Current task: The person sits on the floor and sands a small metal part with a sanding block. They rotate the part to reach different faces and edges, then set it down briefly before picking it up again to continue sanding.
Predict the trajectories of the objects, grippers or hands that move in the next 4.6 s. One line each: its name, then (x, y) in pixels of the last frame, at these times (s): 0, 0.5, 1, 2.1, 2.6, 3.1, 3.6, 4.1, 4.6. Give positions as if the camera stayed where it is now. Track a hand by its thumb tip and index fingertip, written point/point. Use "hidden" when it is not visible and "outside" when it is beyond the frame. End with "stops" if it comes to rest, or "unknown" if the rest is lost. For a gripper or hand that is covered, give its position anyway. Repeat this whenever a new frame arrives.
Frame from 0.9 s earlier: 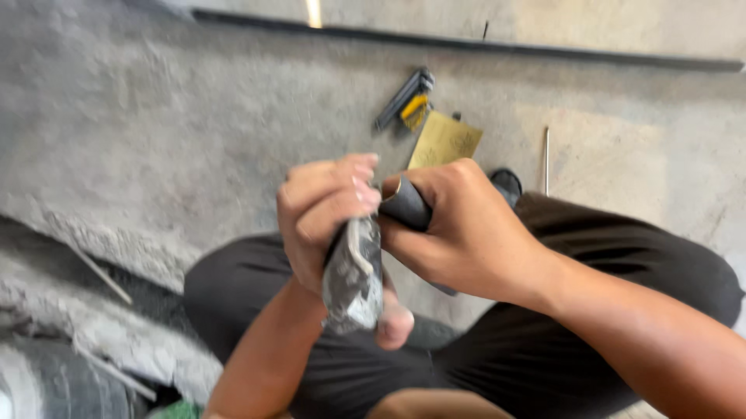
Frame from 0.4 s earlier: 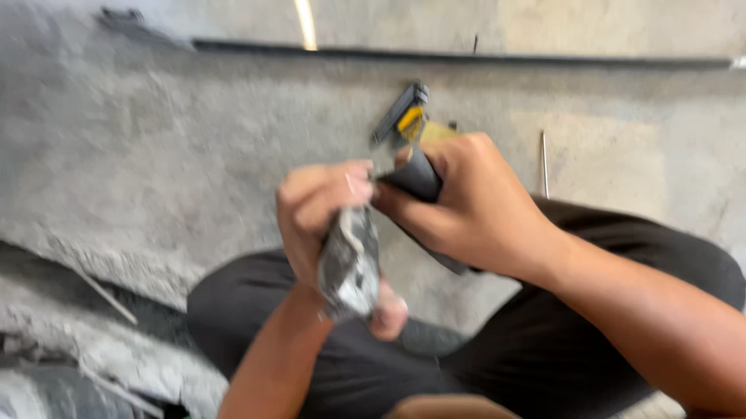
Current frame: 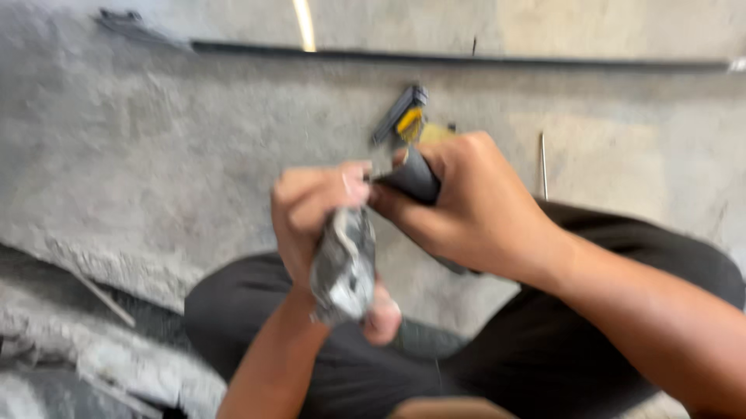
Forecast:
worn gray metal part: (344, 264) (332, 265) (328, 271) (331, 282) (337, 293) (334, 277) (318, 254) (337, 271) (335, 268)
folded dark gray sandpaper: (415, 183) (465, 159) (374, 216) (389, 235) (371, 224) (368, 211) (424, 208) (382, 212) (382, 192)
left hand: (396, 319)/(354, 192) (383, 324)/(343, 186) (384, 315)/(339, 202) (376, 321)/(332, 213) (389, 345)/(332, 222) (387, 327)/(331, 204) (345, 336)/(313, 190) (383, 344)/(340, 196) (381, 346)/(336, 197)
right hand: (377, 220)/(401, 229) (408, 150)/(429, 166) (348, 233)/(369, 236) (354, 243)/(372, 251) (346, 246)/(374, 246) (341, 225)/(368, 232) (376, 199)/(401, 204) (362, 219)/(381, 223) (363, 231)/(367, 219)

